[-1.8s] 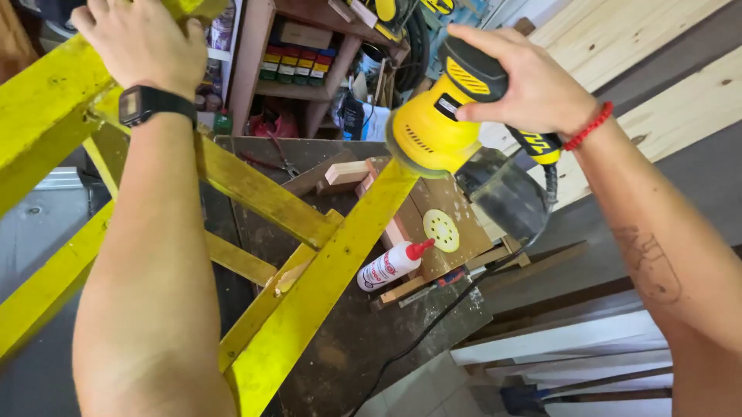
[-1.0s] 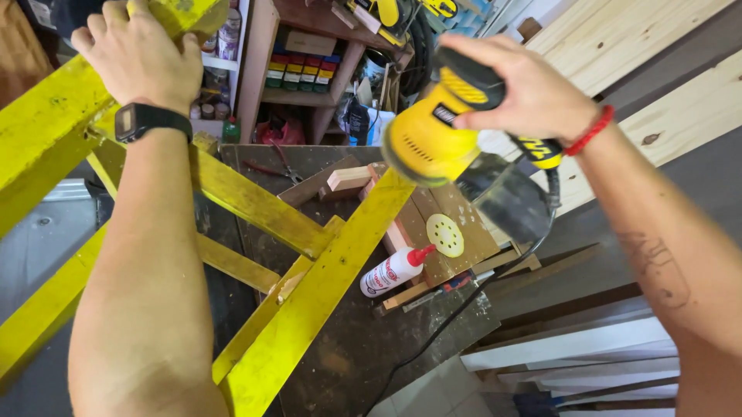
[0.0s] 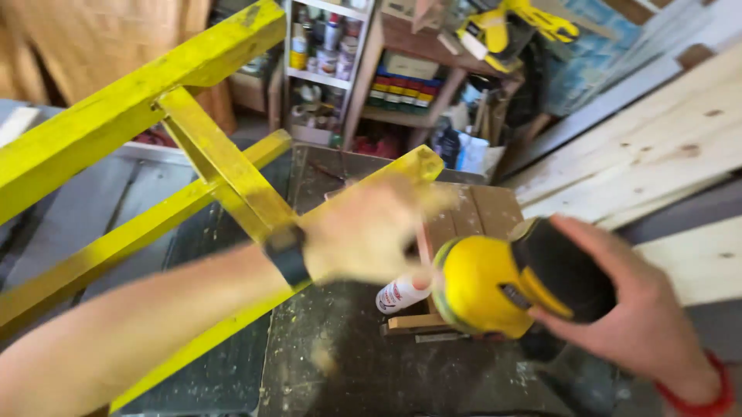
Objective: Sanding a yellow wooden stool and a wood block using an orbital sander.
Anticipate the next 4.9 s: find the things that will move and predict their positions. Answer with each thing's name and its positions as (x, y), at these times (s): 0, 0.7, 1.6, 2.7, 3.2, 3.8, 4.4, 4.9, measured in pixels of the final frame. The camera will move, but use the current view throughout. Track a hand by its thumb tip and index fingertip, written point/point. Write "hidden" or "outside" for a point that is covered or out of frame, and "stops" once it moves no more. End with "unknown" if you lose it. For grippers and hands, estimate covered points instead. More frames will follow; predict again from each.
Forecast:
left hand: (437, 279)/(454, 200) (488, 357)/(473, 290) (511, 127)/(475, 76) (422, 173)/(408, 104) (418, 169)/(400, 106) (409, 175)/(400, 115) (404, 157)/(387, 91) (390, 173)/(375, 118)
right hand: (537, 313)/(555, 220) (500, 365)/(523, 272) (518, 140)/(490, 42) (450, 170)/(407, 81) (441, 176)/(399, 86) (445, 179)/(404, 85) (436, 164)/(397, 73) (423, 179)/(377, 86)

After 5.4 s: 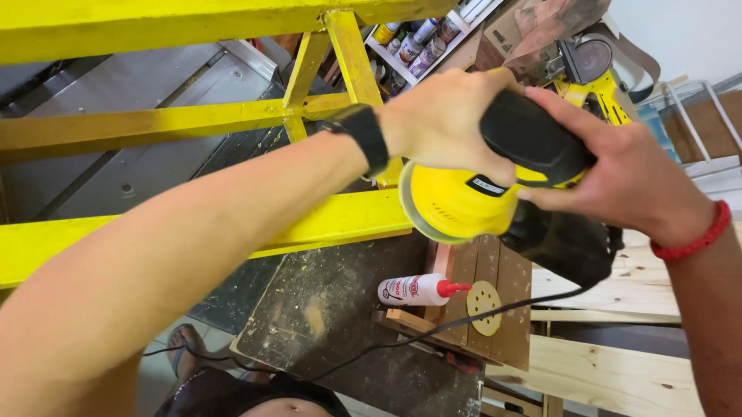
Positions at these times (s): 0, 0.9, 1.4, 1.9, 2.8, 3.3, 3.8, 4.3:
left hand: (515, 177)/(517, 111) (481, 214)/(479, 123) (439, 245)/(412, 148) (471, 251)/(454, 159) outside outside outside outside
right hand: (529, 197)/(532, 94) (507, 218)/(501, 110) (473, 238)/(457, 124) (514, 238)/(501, 129) (482, 217)/(444, 118) (456, 228)/(410, 124) (297, 283)/(206, 217) (465, 230)/(426, 126)

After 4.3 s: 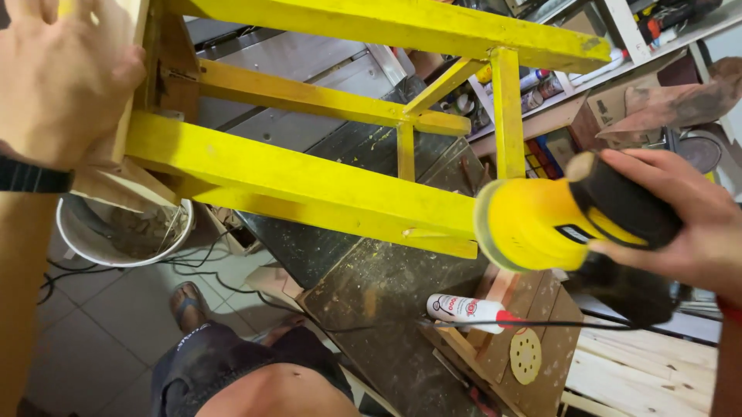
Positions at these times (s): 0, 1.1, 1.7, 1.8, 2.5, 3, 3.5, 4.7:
left hand: (136, 48)/outside (145, 3)/(115, 4) (151, 9)/outside (158, 11)/outside (168, 2)/outside outside outside outside
right hand: (600, 250)/(604, 157) (468, 172)/(453, 65) (552, 200)/(555, 103) (521, 187)/(516, 87) (422, 148)/(399, 35) (503, 179)/(488, 76) (353, 122)/outside (220, 108)/outside

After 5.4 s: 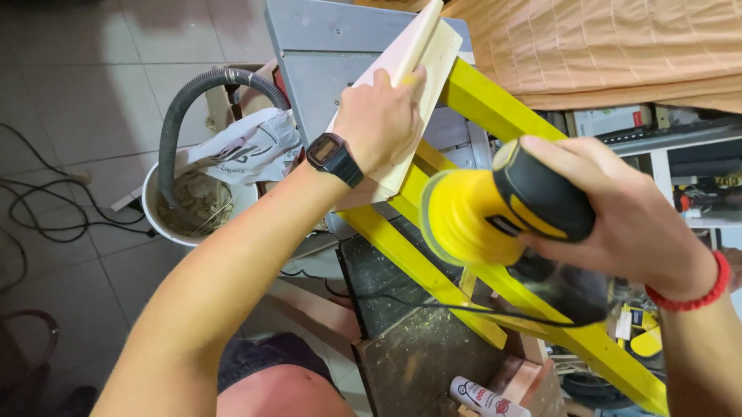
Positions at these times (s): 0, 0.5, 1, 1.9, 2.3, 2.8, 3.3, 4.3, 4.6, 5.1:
right hand: (524, 242)/(528, 145) (529, 232)/(532, 135) (515, 230)/(513, 135) (509, 222)/(506, 120) (504, 213)/(504, 108) (508, 208)/(507, 105) (509, 202)/(509, 101) (523, 239)/(524, 138) (527, 228)/(537, 130) (542, 253)/(551, 160)

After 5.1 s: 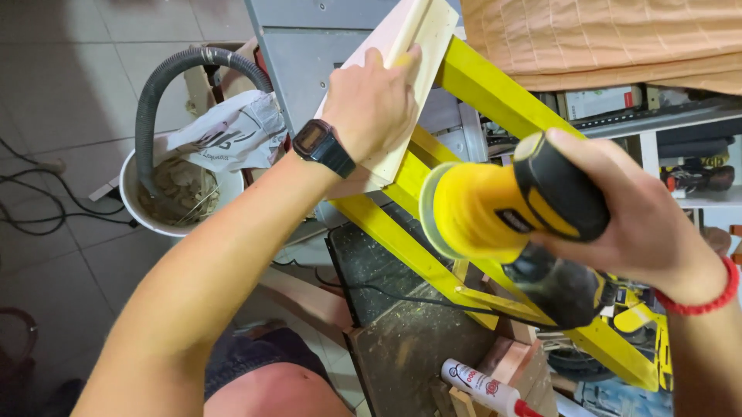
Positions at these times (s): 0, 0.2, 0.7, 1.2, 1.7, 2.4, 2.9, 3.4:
left hand: (416, 80)/(414, 44) (415, 80)/(415, 43) (415, 79)/(416, 44) (417, 80)/(415, 44) (416, 79)/(415, 42) (416, 75)/(417, 42) (412, 77)/(415, 52) (411, 75)/(383, 91)
right hand: (539, 240)/(551, 143) (560, 268)/(572, 170) (557, 274)/(566, 175) (571, 280)/(582, 175) (540, 252)/(543, 154) (611, 302)/(637, 213) (555, 245)/(588, 162) (609, 291)/(637, 208)

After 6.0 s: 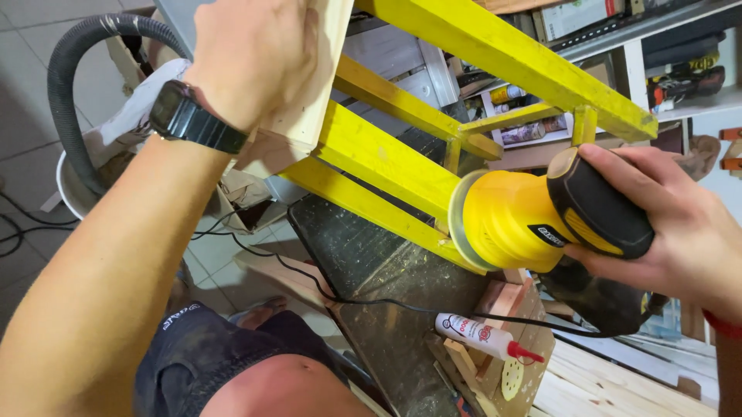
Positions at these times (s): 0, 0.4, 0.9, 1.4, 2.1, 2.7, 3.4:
left hand: outside (298, 1)/outside (298, 5)/outside (305, 0)/outside outside outside (515, 135)/(473, 63)
right hand: (575, 254)/(587, 150) (564, 246)/(568, 136) (555, 239)/(554, 124) (536, 231)/(519, 111) (603, 263)/(611, 159) (578, 252)/(569, 143) (490, 183)/(477, 46)

